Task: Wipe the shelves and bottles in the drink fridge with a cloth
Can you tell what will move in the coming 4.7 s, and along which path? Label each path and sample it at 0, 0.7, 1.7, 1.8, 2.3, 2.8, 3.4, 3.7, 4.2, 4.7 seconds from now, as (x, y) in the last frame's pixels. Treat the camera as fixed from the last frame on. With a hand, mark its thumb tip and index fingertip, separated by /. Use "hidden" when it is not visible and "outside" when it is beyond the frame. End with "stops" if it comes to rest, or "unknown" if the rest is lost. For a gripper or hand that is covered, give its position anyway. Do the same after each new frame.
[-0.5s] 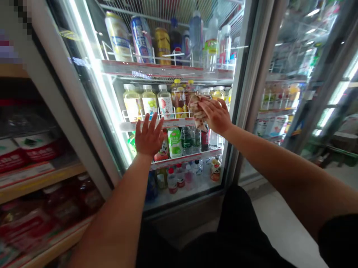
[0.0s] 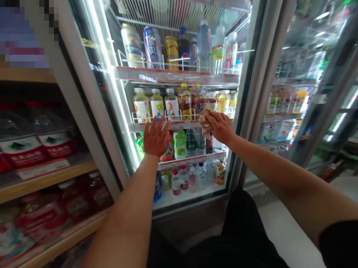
crumpled beige cloth: (208, 123) (197, 105) (195, 70) (194, 71) (193, 79) (188, 90) (191, 93) (195, 91) (190, 97) (188, 102)
left hand: (168, 134)/(171, 121) (168, 134)/(170, 121) (168, 135)/(170, 122) (168, 135)/(170, 123) (163, 117)/(162, 101) (162, 119)/(161, 103) (163, 120)/(160, 106) stops
right hand: (210, 125)/(205, 118) (201, 109)/(193, 101) (192, 82)/(193, 63) (192, 85)/(193, 66) (191, 91)/(190, 75) (189, 99)/(184, 83) (191, 100)/(190, 85) (193, 98)/(195, 83) (191, 104)/(190, 91) (186, 109)/(185, 96)

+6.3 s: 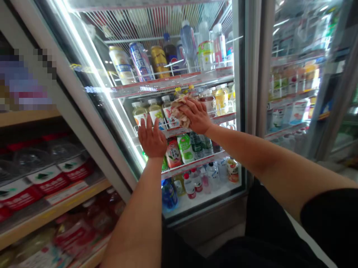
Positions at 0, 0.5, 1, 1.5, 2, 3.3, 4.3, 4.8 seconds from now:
crumpled beige cloth: (183, 110) (191, 83) (192, 101) (192, 108) (191, 102) (198, 96) (201, 114) (188, 97)
right hand: (184, 119)/(179, 108) (191, 93)/(187, 77) (193, 109)/(188, 94) (193, 117)/(188, 105) (192, 109)/(183, 94) (200, 104)/(192, 93) (205, 121)/(193, 116) (192, 104)/(182, 90)

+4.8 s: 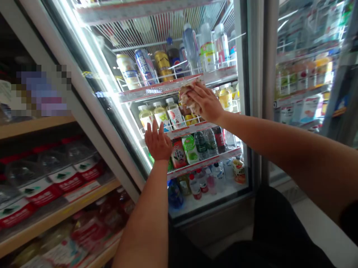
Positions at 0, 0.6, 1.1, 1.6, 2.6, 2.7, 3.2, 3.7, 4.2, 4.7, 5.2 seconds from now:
crumpled beige cloth: (191, 99) (191, 133) (193, 128) (198, 128) (192, 113) (190, 113) (189, 112) (189, 115) (190, 118) (190, 120) (191, 122)
right hand: (195, 105)/(185, 92) (195, 139)/(184, 138) (198, 132)/(187, 132) (202, 134)/(192, 131) (197, 121)/(184, 114) (195, 119)/(183, 112) (194, 119)/(181, 110) (194, 121)/(182, 114) (195, 124)/(184, 118) (195, 127)/(183, 120) (196, 128)/(185, 122)

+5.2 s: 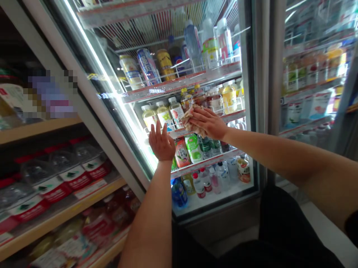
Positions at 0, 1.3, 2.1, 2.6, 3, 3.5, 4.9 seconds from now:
crumpled beige cloth: (194, 121) (203, 127) (208, 126) (210, 129) (234, 115) (211, 108) (174, 119)
right hand: (199, 127)/(187, 121) (207, 131)/(197, 128) (213, 131)/(200, 127) (214, 133)/(204, 130) (237, 120)/(228, 112) (214, 116)/(205, 106) (180, 122)/(168, 118)

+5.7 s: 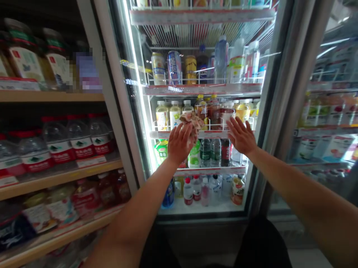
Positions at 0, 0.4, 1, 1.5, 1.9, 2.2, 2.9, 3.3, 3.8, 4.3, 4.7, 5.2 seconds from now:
crumpled beige cloth: (190, 126) (196, 131) (202, 130) (203, 135) (193, 137) (187, 145) (177, 151) (172, 149) (167, 151) (163, 149) (162, 148) (159, 145)
left hand: (191, 139)/(192, 124) (199, 138)/(206, 132) (203, 140)/(211, 131) (203, 145)/(213, 136) (194, 146)/(202, 139) (186, 152)/(196, 145) (177, 157)/(185, 149) (170, 157)/(179, 147) (164, 160)/(172, 148) (162, 158)/(169, 146) (161, 157)/(167, 144) (160, 154)/(165, 142)
right hand: (227, 134)/(225, 120) (231, 137)/(229, 124) (230, 138)/(229, 125) stops

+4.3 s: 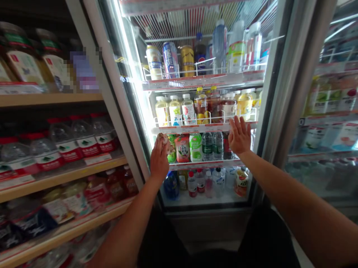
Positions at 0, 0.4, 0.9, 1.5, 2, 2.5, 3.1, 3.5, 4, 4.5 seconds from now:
crumpled beige cloth: (163, 144) (162, 143) (159, 141) (158, 139) (156, 139) (159, 145) (169, 147) (177, 137) (189, 138) (194, 144)
left hand: (163, 153)/(169, 141) (162, 152)/(167, 139) (161, 149)/(165, 137) (160, 149)/(163, 137) (160, 150)/(161, 137) (160, 155)/(163, 142) (170, 157)/(176, 146) (179, 146)/(183, 135) (192, 148)/(198, 136) (194, 153)/(203, 147)

